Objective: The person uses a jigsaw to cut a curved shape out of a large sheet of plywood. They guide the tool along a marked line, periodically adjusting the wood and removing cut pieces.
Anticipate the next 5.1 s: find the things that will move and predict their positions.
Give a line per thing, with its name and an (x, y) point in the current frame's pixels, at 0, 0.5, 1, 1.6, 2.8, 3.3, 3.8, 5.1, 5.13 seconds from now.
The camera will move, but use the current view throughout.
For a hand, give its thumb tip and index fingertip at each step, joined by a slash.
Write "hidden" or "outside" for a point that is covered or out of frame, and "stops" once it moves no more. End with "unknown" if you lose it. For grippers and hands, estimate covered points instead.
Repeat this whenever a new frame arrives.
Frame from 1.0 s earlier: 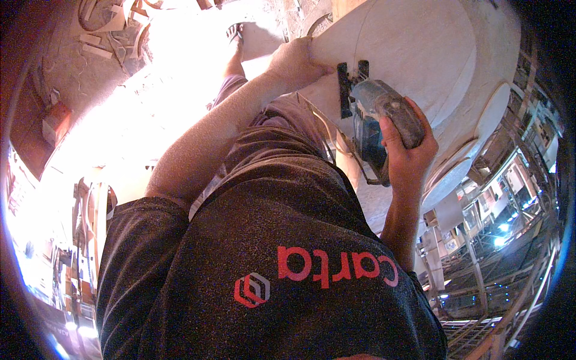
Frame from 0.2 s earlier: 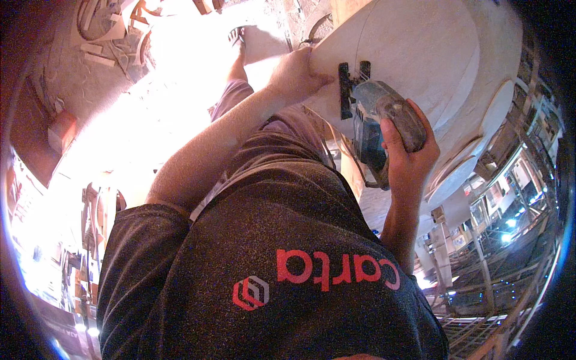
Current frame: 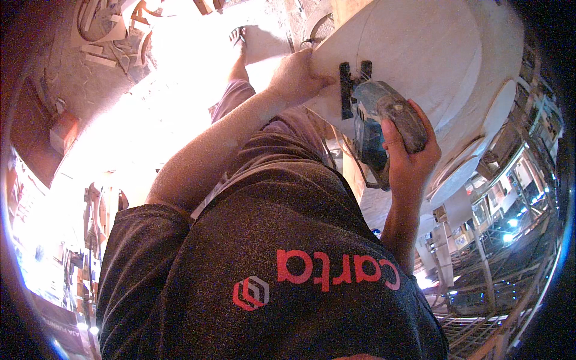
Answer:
blue-gray electric jigsaw: (381, 123) (382, 121) (382, 119) (376, 127) (381, 137) (382, 135) hidden (382, 137) (382, 137)
left hand: (334, 83)/(317, 65) (330, 84)/(316, 66) (329, 85)/(317, 67) (318, 77)/(314, 77) (336, 114)/(320, 102) (332, 115)/(321, 104) (332, 113)/(325, 105) (332, 119)/(328, 111) (332, 119)/(328, 111)
right hand: (387, 121)/(408, 102) (389, 118)/(409, 101) (389, 117)/(410, 99) (377, 128)/(395, 104) (383, 145)/(401, 121) (385, 143)/(402, 120) unknown

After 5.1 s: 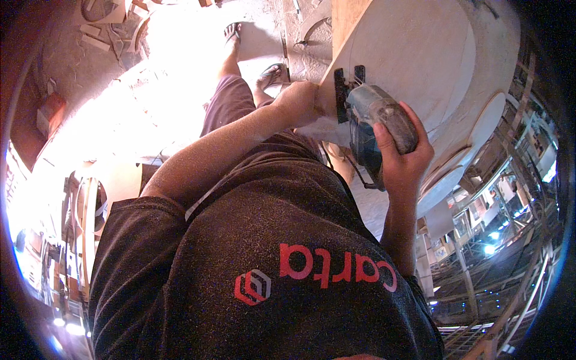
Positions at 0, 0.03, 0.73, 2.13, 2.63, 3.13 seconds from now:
blue-gray electric jigsaw: (374, 124) (374, 124) (374, 114) (373, 103) (373, 99) (374, 89)
right hand: (379, 123)/(397, 104) (379, 123)/(398, 104) (379, 113)/(398, 95) (382, 101)/(403, 86) (382, 100)/(403, 83) (380, 92)/(403, 75)

